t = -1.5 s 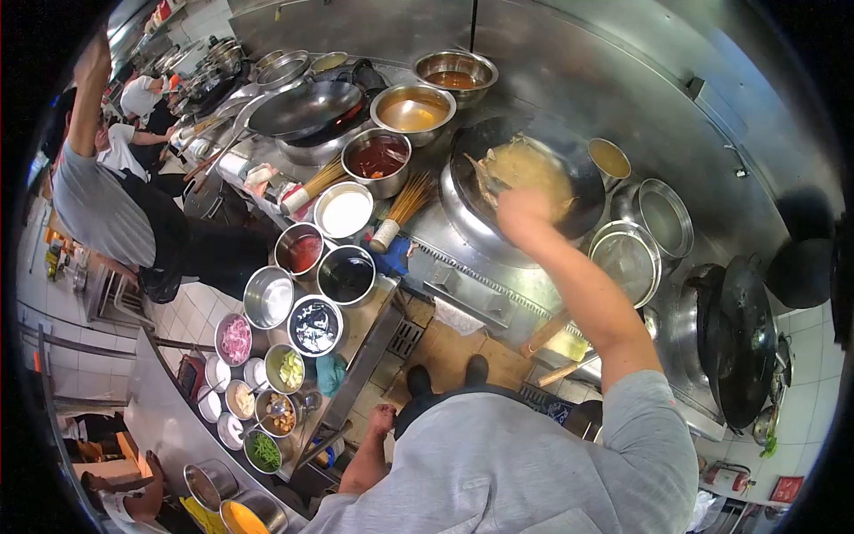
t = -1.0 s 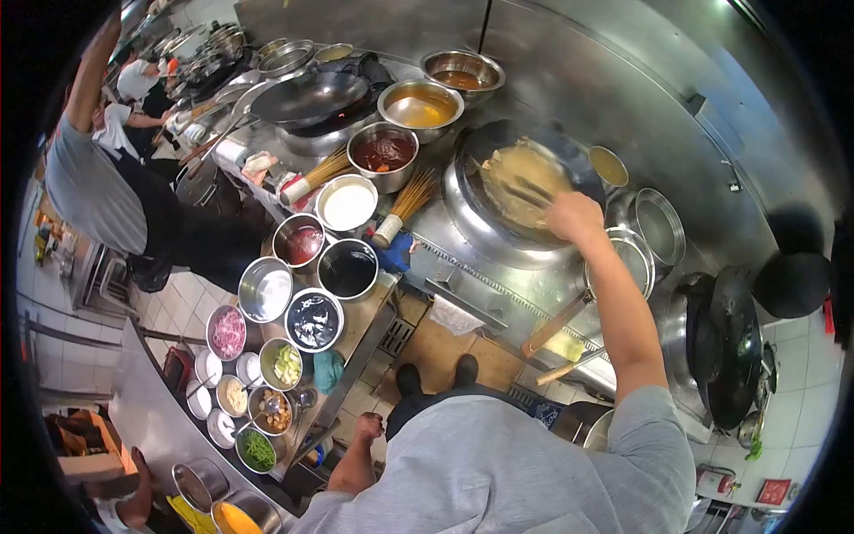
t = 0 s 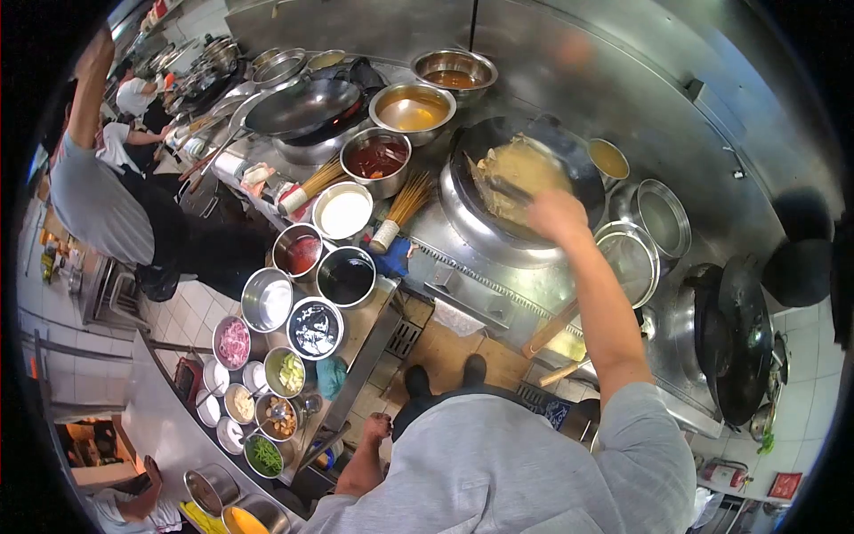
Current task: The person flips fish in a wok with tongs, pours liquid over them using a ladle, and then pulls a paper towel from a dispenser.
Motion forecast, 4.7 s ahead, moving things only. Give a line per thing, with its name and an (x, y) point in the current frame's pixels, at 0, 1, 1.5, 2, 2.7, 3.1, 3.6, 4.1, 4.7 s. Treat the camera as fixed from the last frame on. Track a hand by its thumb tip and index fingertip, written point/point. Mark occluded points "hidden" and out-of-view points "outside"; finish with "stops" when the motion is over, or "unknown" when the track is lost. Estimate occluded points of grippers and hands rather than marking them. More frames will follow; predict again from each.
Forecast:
metal tongs: (516, 194) (599, 198) (591, 210) (572, 204) (574, 201) (587, 182) (593, 178) (575, 174) (541, 199)
fried whole fish: hidden (557, 148) (557, 148) (557, 148) hidden hidden (565, 161) (558, 166) hidden
left hand: (389, 420)/(389, 423) (392, 418)/(393, 420) (397, 407)/(399, 408) (393, 418)/(394, 421) (396, 419)/(397, 422) (392, 406)/(394, 406) (390, 415)/(393, 416) (395, 429)/(396, 432) (392, 409)/(394, 411)
right hand: (542, 212)/(543, 211) (620, 210)/(622, 211) (616, 219)/(618, 218) (599, 211)/(597, 207) (607, 211)/(603, 204) (618, 201)/(615, 185) (621, 182)/(624, 188) (597, 180)/(602, 178) (561, 215)/(560, 211)

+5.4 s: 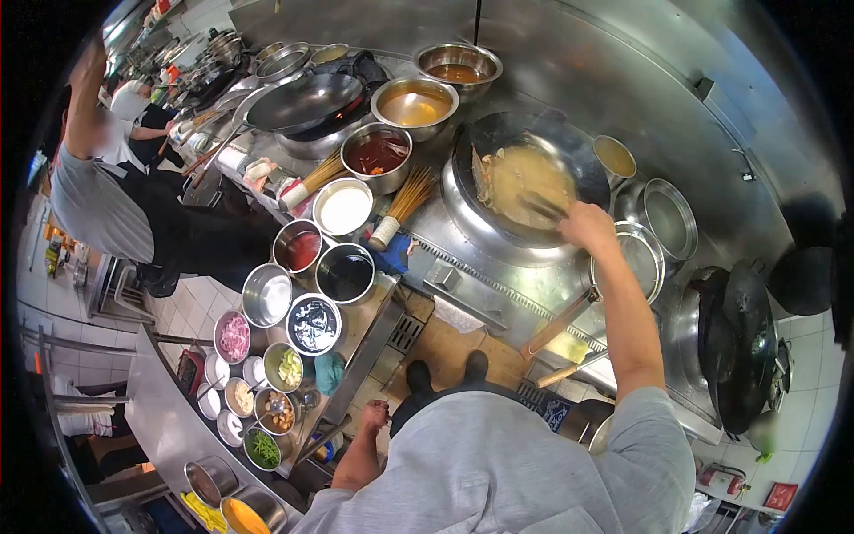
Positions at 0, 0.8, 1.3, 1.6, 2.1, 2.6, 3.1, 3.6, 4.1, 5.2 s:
metal tongs: (550, 210) (549, 215) (551, 209) (544, 209) (559, 207) (544, 210) (550, 219) (552, 216) (550, 225) (584, 211)
right hand: (569, 221)/(577, 218) (560, 233)/(561, 236) (569, 226)/(570, 230) (557, 226)/(559, 229) (576, 224)/(577, 226) (560, 227)/(562, 232) (562, 234)/(564, 239) (567, 233)/(569, 239) (570, 243)/(574, 242) (601, 234)/(603, 228)

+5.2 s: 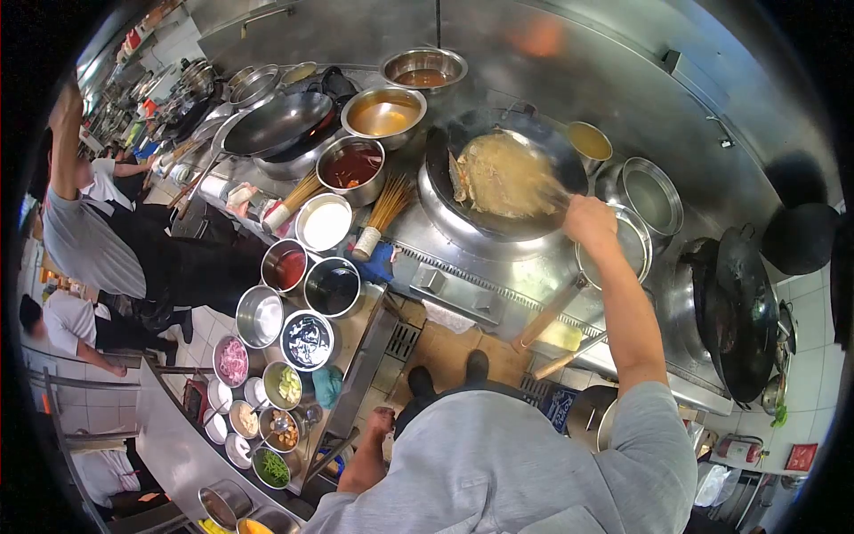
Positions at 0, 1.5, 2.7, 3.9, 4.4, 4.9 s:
metal tongs: (556, 198) (538, 190) (515, 181) (567, 187) (566, 200) (526, 134)
right hand: (576, 218)/(578, 212) (557, 206)/(555, 215) (543, 199)/(548, 200) (588, 193)/(594, 203) (587, 206)/(591, 213) (542, 148)/(542, 148)

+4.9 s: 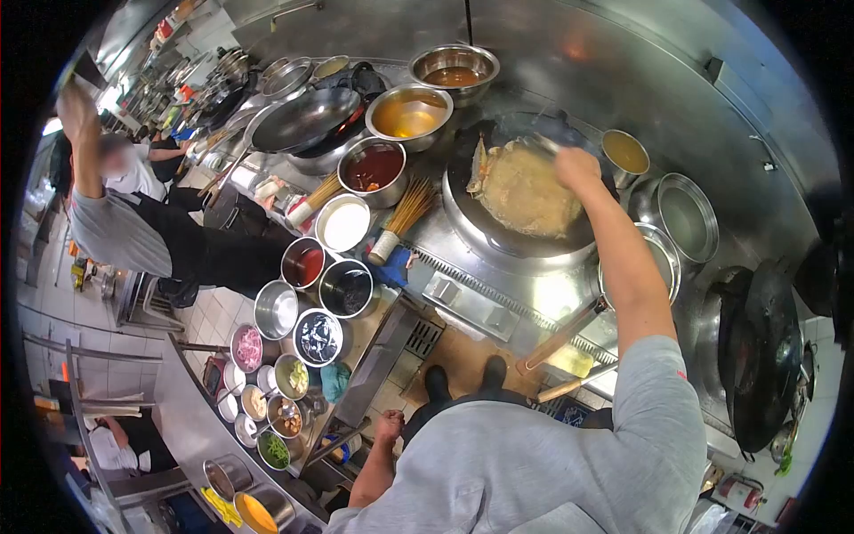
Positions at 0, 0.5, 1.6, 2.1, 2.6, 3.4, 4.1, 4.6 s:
metal tongs: (548, 146) (545, 159) (507, 178) (598, 185) (592, 184) (597, 181) (581, 200) (522, 234)
left hand: (401, 414)/(403, 419) (398, 433)/(400, 438) (399, 419)/(400, 419) (402, 420)/(402, 420) (400, 420)/(402, 422) (400, 420)/(400, 421) (402, 414)/(400, 413) (399, 412)/(399, 413)
right hand: (565, 163)/(566, 162) (570, 172)/(569, 168) (534, 196)/(538, 197) (613, 195)/(623, 207) (613, 198)/(614, 198) (617, 199)/(619, 191) (599, 218)/(602, 213) (531, 230)/(524, 237)

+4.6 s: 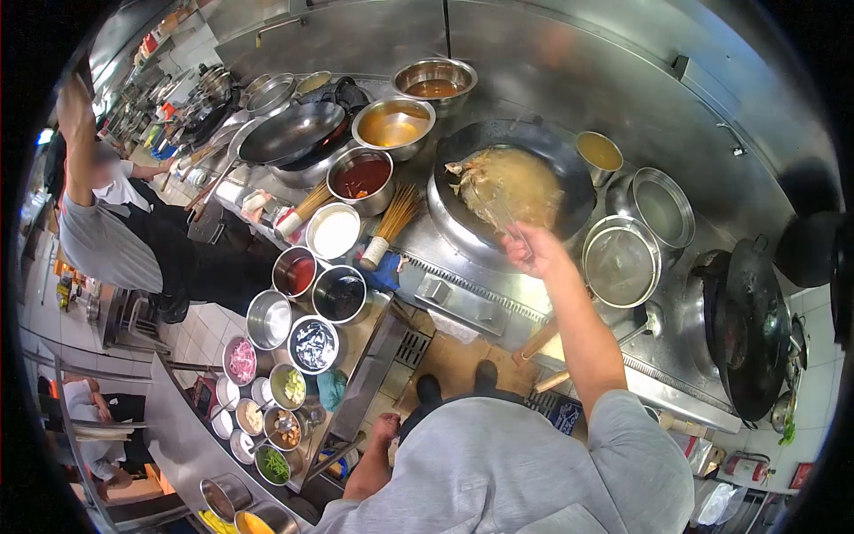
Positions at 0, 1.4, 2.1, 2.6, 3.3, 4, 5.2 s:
metal tongs: (510, 227) (506, 216) (579, 183) (590, 175) (586, 177) (579, 174) (568, 175)
right hand: (519, 222)/(512, 229) (530, 232)/(534, 231) (600, 191)/(598, 186) (614, 193)/(614, 189) (609, 184)/(610, 183) (603, 186)/(603, 189) (591, 181)/(589, 180)

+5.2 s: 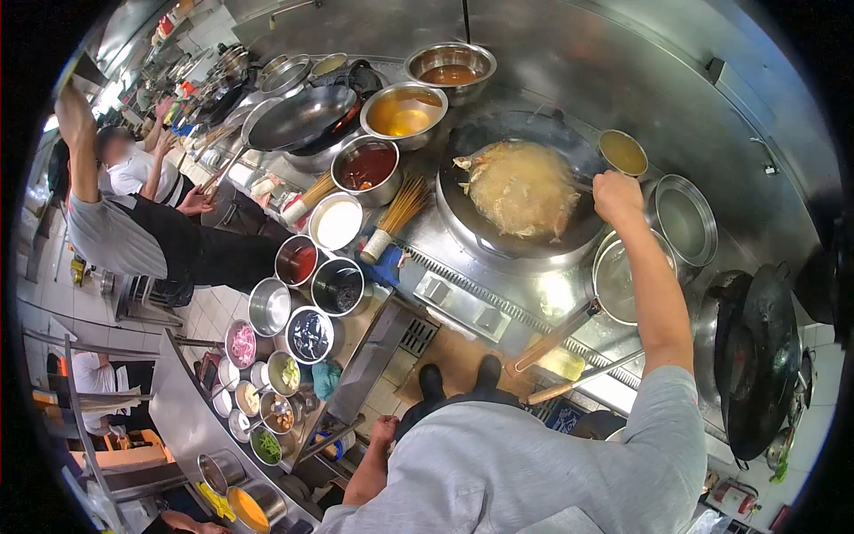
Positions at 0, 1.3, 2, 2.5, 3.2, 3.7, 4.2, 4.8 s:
metal tongs: (582, 182) (491, 164) (525, 151) (579, 183) (569, 140) (585, 153) (593, 221) (572, 249)
left hand: (396, 419)/(396, 420) (386, 414)/(387, 417) (386, 421)/(388, 422) (385, 410)/(387, 409) (400, 427)/(397, 430) (396, 417)/(396, 420) (388, 403)/(392, 405) (379, 428)/(376, 426)
right hand: (606, 191)/(605, 190) (530, 189)/(531, 186) (554, 172)/(556, 172) (603, 190)/(603, 186) (597, 142)/(598, 141) (615, 161)/(614, 160) (624, 228)/(633, 239) (598, 257)/(602, 269)

